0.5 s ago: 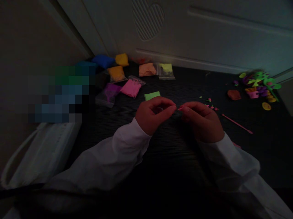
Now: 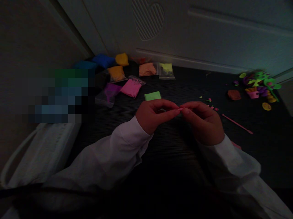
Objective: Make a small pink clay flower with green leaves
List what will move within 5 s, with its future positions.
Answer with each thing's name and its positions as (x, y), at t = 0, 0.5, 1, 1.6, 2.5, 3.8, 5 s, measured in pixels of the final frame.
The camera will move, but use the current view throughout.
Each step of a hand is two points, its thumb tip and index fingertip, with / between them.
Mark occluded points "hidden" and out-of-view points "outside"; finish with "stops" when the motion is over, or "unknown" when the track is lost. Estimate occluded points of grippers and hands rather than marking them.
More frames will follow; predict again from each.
pink clay flower with green leaves: hidden hidden (216, 107) hidden hidden (203, 110) (185, 118)
small pink clay bud: (181, 109) (177, 103) (178, 110) (204, 94) (198, 99) stops
left hand: (180, 112)/(179, 110) (175, 105)/(175, 104) (177, 111)/(177, 107) (168, 104)/(175, 104) (166, 103)/(174, 104) (182, 120)/(183, 115) (183, 121)/(183, 116)
right hand: (183, 112)/(182, 108) (183, 113)/(182, 103) (181, 118)/(180, 106) (207, 96)/(206, 94) (203, 102)/(201, 97) (202, 115)/(199, 110) (189, 122)/(186, 116)

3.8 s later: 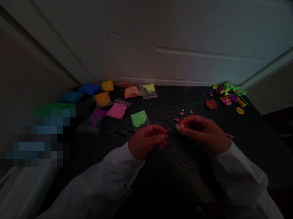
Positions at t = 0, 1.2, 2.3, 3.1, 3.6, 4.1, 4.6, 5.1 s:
pink clay flower with green leaves: (180, 127) (164, 137) (165, 133) (164, 134) (164, 133) (163, 133) (163, 130) (163, 129)
left hand: (165, 138)/(166, 132) (166, 139)/(166, 134) (164, 135)/(166, 130) (164, 135)/(166, 130) (164, 134)/(166, 130) (164, 135)/(168, 130) (162, 132)/(164, 127) (162, 131)/(161, 125)
right hand: (181, 131)/(180, 126) (171, 139)/(168, 134) (170, 139)/(167, 132) (171, 141)/(167, 134) (170, 141)/(168, 134) (171, 140)/(168, 134) (187, 125)/(185, 117) (184, 116)/(183, 111)

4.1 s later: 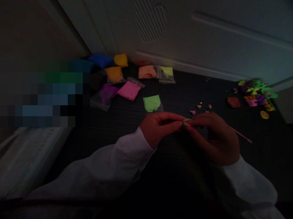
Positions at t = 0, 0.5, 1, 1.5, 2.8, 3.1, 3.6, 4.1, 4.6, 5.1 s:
pink clay flower with green leaves: (186, 122) (183, 119) (181, 118) (180, 118) (180, 120) (182, 121) stops
small pink clay bud: (199, 106) (199, 106) (199, 106) (199, 105) (189, 122) (189, 122) (190, 122) (189, 122) (187, 122) hidden
left hand: (184, 124)/(188, 120) (180, 121)/(182, 117) (180, 120)/(180, 114) (178, 120)/(179, 113) (177, 121)/(181, 116) (178, 122)/(181, 117) (179, 122)/(181, 115) stops
right hand: (190, 132)/(188, 125) (213, 118)/(215, 108) (201, 109)/(201, 104) (202, 106)/(200, 104) (191, 127)/(188, 114) (192, 126)/(188, 115) (195, 127)/(191, 114) (194, 127)/(187, 115) (194, 127)/(187, 115) (193, 130)/(189, 116)

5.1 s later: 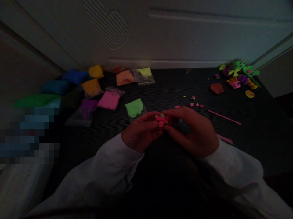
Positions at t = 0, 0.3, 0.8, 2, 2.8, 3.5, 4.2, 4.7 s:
pink clay flower with green leaves: (161, 120) (161, 120) (161, 123) (162, 123) (166, 125) (164, 125) stops
small pink clay bud: hidden hidden hidden (173, 116) (170, 123) (170, 124) stops
left hand: (159, 123)/(160, 114) (159, 124)/(161, 113) (159, 126)/(161, 115) (160, 128)/(162, 116) (165, 129)/(165, 120) (160, 128)/(163, 118) (160, 128)/(163, 116) (159, 124)/(161, 117)
right hand: (171, 128)/(162, 116) (173, 127)/(164, 114) (171, 130)/(162, 118) (178, 119)/(175, 116) (175, 127)/(171, 123) (177, 128)/(171, 125) (177, 128)/(171, 124) (175, 127)/(169, 122)

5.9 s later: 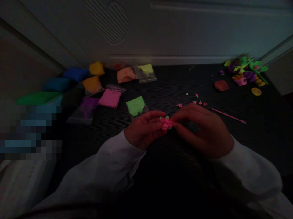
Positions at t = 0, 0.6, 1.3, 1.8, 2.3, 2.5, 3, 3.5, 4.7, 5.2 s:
pink clay flower with green leaves: (166, 123) (164, 121) (164, 123) (164, 126) (163, 117) stops
small pink clay bud: (179, 105) (179, 105) (178, 106) (174, 113) (172, 122) (166, 125) stops
left hand: (163, 125)/(164, 114) (160, 122)/(162, 112) (160, 123)/(158, 118) (161, 124)/(160, 121) (161, 121)/(157, 112) (162, 121)/(157, 113) (158, 120)/(158, 114) (159, 119)/(157, 114) (162, 120)/(160, 115) (162, 120)/(160, 115)
right hand: (178, 126)/(171, 122) (202, 103)/(198, 96) (181, 108)/(180, 105) (179, 117)/(176, 112) (178, 127)/(173, 121) (173, 132)/(168, 126) (172, 132)/(166, 125) (171, 133)/(168, 128) (172, 130)/(168, 125) (171, 129)/(167, 124)

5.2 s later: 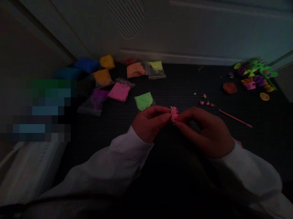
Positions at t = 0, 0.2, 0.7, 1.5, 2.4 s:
pink clay flower with green leaves: (174, 114) (174, 115) (176, 115) (176, 120) (171, 110)
left hand: (172, 116)/(170, 111) (172, 116)/(170, 111) (175, 122)/(173, 111) (170, 122)/(172, 112) (169, 115)/(167, 105)
right hand: (180, 126)/(176, 120) (180, 125)/(178, 121) (181, 125)/(181, 120) (186, 129)/(186, 116) (184, 126)/(179, 119)

